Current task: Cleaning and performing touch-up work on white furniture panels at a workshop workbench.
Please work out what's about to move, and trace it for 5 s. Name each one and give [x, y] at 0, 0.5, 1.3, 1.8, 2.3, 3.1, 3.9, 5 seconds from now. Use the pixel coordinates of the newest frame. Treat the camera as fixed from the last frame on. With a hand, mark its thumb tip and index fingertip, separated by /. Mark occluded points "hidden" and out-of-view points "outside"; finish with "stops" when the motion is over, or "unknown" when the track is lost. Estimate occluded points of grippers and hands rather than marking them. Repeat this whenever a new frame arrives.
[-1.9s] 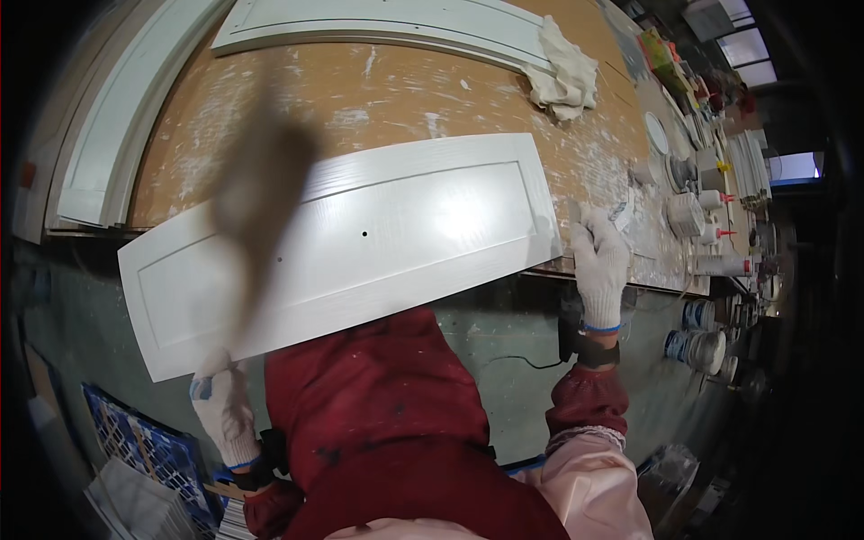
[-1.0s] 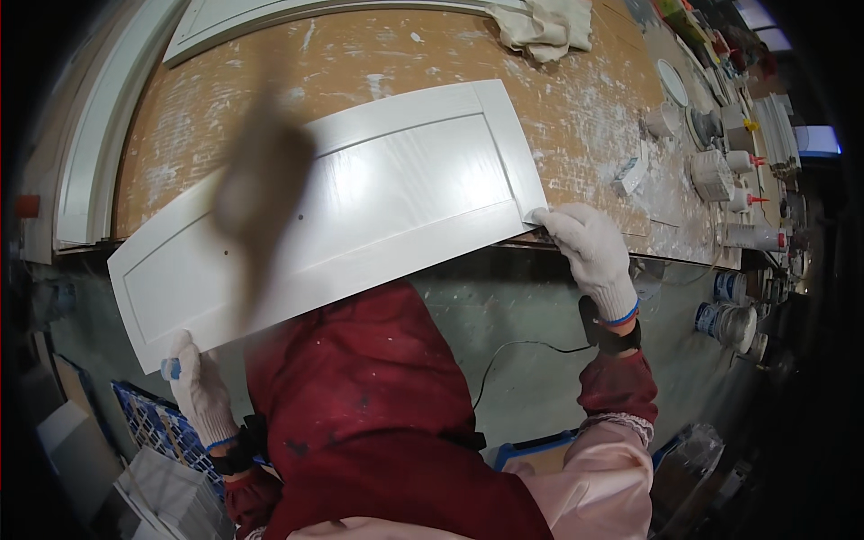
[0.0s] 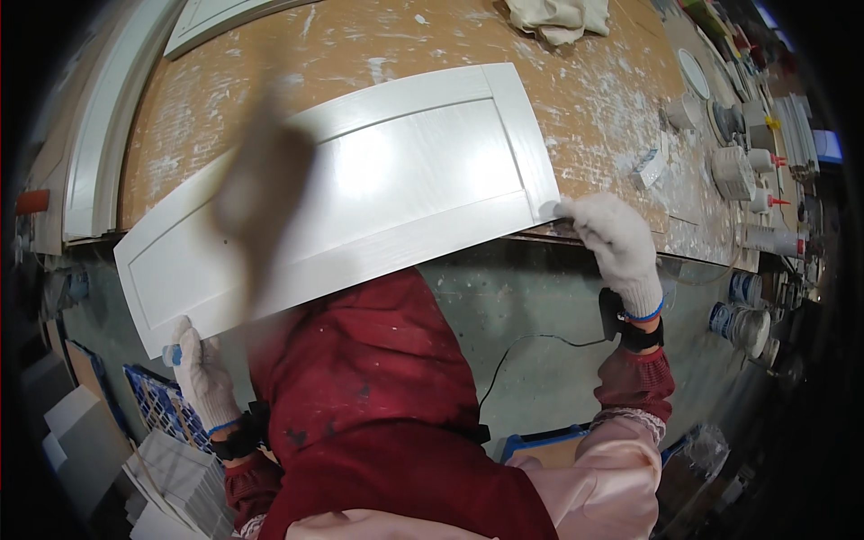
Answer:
white panel with two holes: [321, 205] [308, 213] [302, 178] [303, 180] [304, 180] [302, 184] [313, 183] [240, 201]
small metal scraper blade: [555, 209] [568, 154] stops
small blue sanding sponge: [171, 355] [189, 354] [200, 342] [261, 323] [591, 162] [547, 138] [398, 305] [335, 285]
left hand: [181, 333]/[178, 315] [197, 333]/[192, 321] [210, 333]/[223, 309] [260, 322]/[261, 284] [266, 330]/[262, 282] [262, 330]/[259, 283] [181, 363]/[181, 321] [173, 367]/[183, 328]
right hand: [575, 231]/[555, 212] [570, 217]/[576, 188] [285, 317]/[296, 317] [265, 341]/[238, 294] [585, 173]/[590, 148] [553, 146]/[554, 114] [400, 280]/[389, 268] [314, 238]/[311, 243]

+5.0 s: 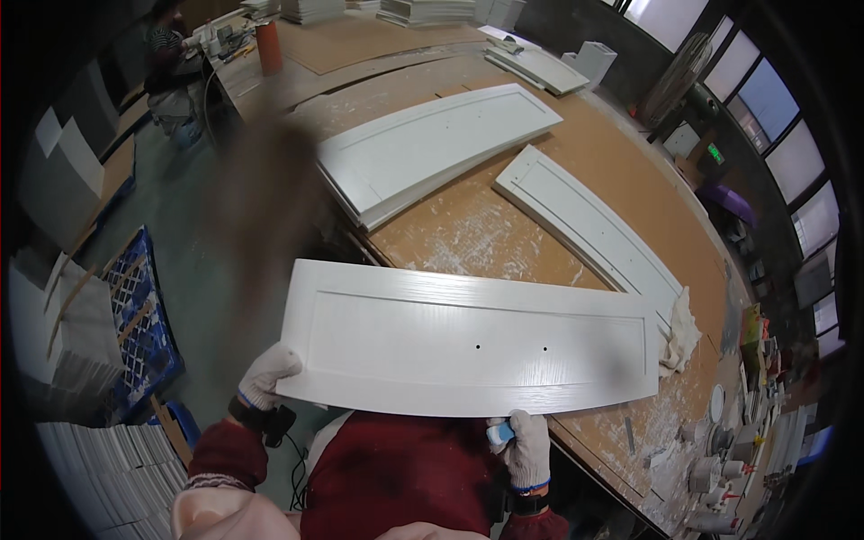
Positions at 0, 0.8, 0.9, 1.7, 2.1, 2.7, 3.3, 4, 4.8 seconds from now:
white panel with two holes: [486, 344] [429, 133] [434, 131] [447, 126] stops
white panel with a long groove: [597, 232] [597, 232] [597, 232] [591, 258] [585, 264] [533, 317] [500, 321] [507, 325] [523, 320]
small metal scraper blade: [630, 436] [630, 436] [630, 436] [630, 436] [630, 436] [630, 436] [630, 436] [619, 445] [606, 454]
small blue sanding sponge: [501, 433] [540, 390] [555, 395] [678, 361] [670, 349] [654, 413] [638, 460] [661, 413] [661, 413]
cream cloth rag: [679, 333] [679, 333] [679, 333] [694, 339] [697, 352] stops
left hand: [296, 360]/[315, 341] [306, 179]/[320, 174] [312, 174]/[326, 177] [521, 207]/[505, 174] [499, 194]/[480, 184] [431, 226]/[419, 219] [388, 247]/[377, 244] [380, 247]/[371, 241] [539, 407]/[572, 360]
right hand: [515, 404]/[502, 402] [547, 376]/[532, 369] [562, 389]/[549, 379] [675, 359]/[673, 361] [671, 350]/[669, 356] [650, 413]/[649, 409] [638, 453]/[637, 445] [607, 432]/[633, 421] [594, 466]/[609, 450]

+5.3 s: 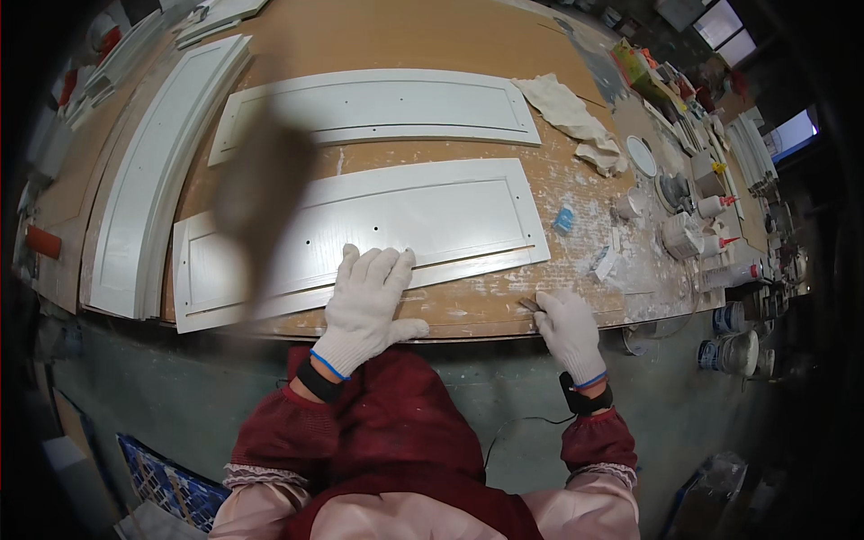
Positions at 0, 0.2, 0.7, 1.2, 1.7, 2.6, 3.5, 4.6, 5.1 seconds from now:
white panel with a long groove: [351, 239] [351, 253] [356, 286] [358, 286] [362, 285] [385, 271] stops
small metal scraper blade: [529, 306] [549, 314] [578, 285] [532, 233] [518, 248] [559, 287] [438, 282] [313, 235] [557, 209]
left hand: [416, 332]/[405, 258] [406, 345]/[405, 278] [390, 349]/[401, 321] [393, 354]/[399, 317] [390, 354]/[400, 317] [432, 341]/[445, 298] [251, 330]/[214, 290] [272, 339]/[238, 300] [316, 341]/[290, 298]
right hand: [536, 317]/[538, 304] [552, 324]/[550, 313] [582, 291]/[567, 283] [547, 246]/[540, 228] [533, 259]/[525, 246] [555, 311]/[560, 300] [422, 312]/[425, 303] [299, 264]/[307, 262] [536, 223]/[545, 222]

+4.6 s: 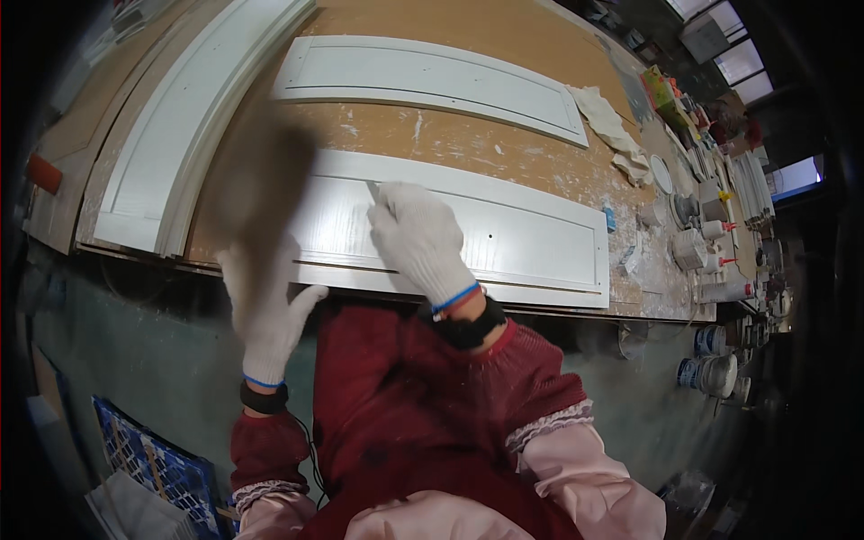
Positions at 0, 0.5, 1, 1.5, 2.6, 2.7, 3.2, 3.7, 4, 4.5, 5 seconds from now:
white panel with a long groove: [456, 232] [455, 228] [454, 231] [450, 230] [408, 202] [381, 213] [378, 211] [376, 207] [384, 200] [371, 207] [359, 212]
small metal scraper blade: [374, 190] [591, 206] [592, 211] [594, 215] [310, 148] [279, 173] hidden hidden hidden [252, 209] [288, 132]
left hand: [316, 293]/[289, 243] [369, 298]/[353, 247] [372, 300]/[349, 250] [367, 297]/[347, 249] [389, 289]/[370, 245] [384, 287]/[364, 248] [383, 283]/[373, 247] [394, 286]/[379, 245] [404, 290]/[385, 257] [394, 290]/[380, 254] [382, 288]/[372, 253]
right hand: [373, 212]/[377, 212] [579, 215]/[584, 216] [519, 189]/[522, 188] [594, 227]/[597, 226] [315, 161]/[327, 153] [293, 179]/[300, 179] [282, 164]/[281, 155] [265, 201]/[259, 194] [285, 280]/[269, 280] [269, 214]/[264, 205] [297, 142]/[299, 134]

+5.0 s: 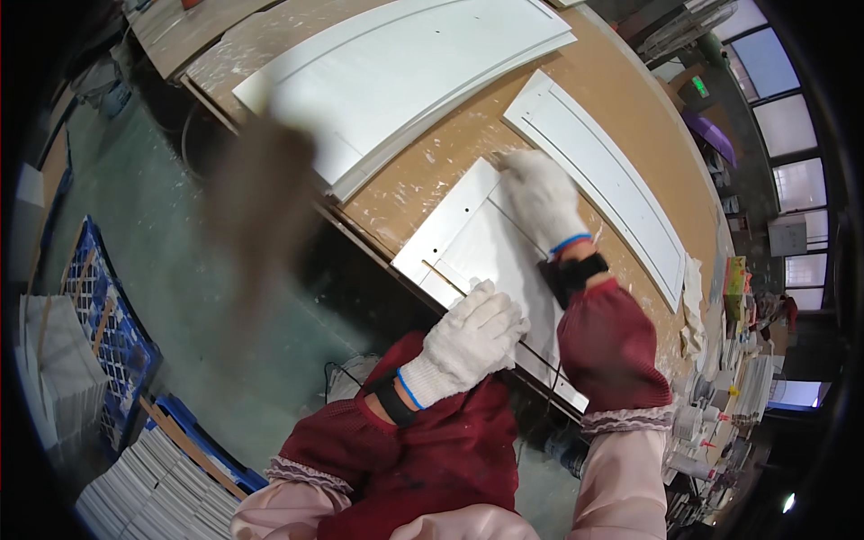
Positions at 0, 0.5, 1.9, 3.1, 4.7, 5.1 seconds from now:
white panel with a long groove: [524, 281] [529, 285] [539, 279] [561, 331] [534, 313] [532, 287]
small metal scraper blade: [497, 158] [490, 200] [408, 282] [574, 376] hidden hidden
left hand: [502, 353]/[517, 323] [502, 354]/[518, 327] [399, 288]/[402, 226] [450, 331]/[480, 289] [435, 319]/[403, 217] [436, 241]/[419, 251]
right hand: [501, 176]/[502, 167] [502, 223]/[492, 210] [436, 281]/[424, 267] [567, 391]/[576, 374] [550, 383]/[547, 372] [494, 335]/[487, 311]

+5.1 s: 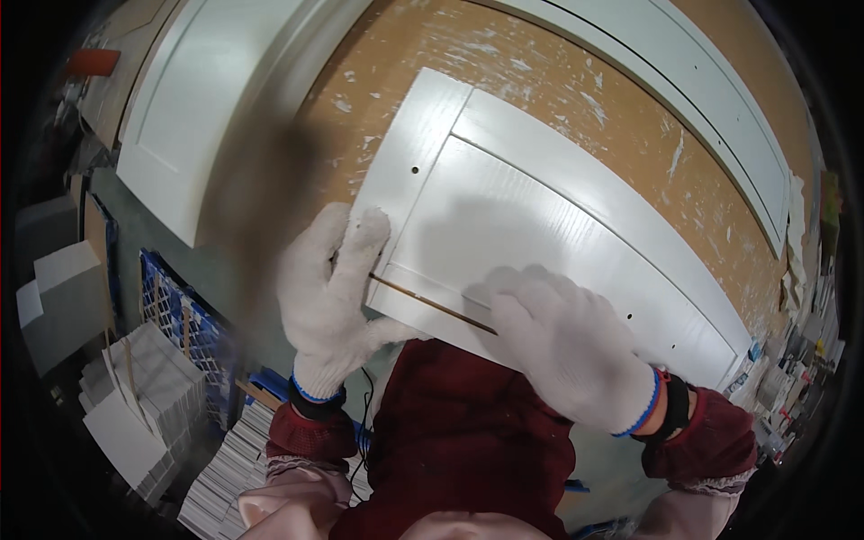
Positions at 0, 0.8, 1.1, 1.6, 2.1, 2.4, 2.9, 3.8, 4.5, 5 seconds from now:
white panel with a long groove: [567, 263] [583, 282] [606, 284] [601, 274] [604, 280] [603, 281] [600, 282] [592, 281] [597, 289] [572, 264]
small metal scraper blade: hidden [529, 201] [662, 267] [634, 222] [630, 220] [607, 193] [629, 233] [466, 130] [420, 228] [619, 360]
left hand: [386, 227]/[383, 235] [420, 301]/[373, 201] [427, 294]/[366, 192] [434, 277]/[352, 178] [424, 279]/[350, 181] [434, 279]/[350, 182] [438, 280]/[350, 181] [427, 276]/[348, 183] [435, 273]/[352, 178] [420, 305]/[336, 228]
right hand: [506, 344]/[495, 308] [549, 232]/[553, 220] [657, 290]/[660, 270] [639, 248]/[637, 231] [631, 243]/[631, 217] [606, 219]/[605, 194] [634, 255]/[634, 229] [482, 155]/[494, 145] [452, 238]/[465, 230] [616, 379]/[624, 360]

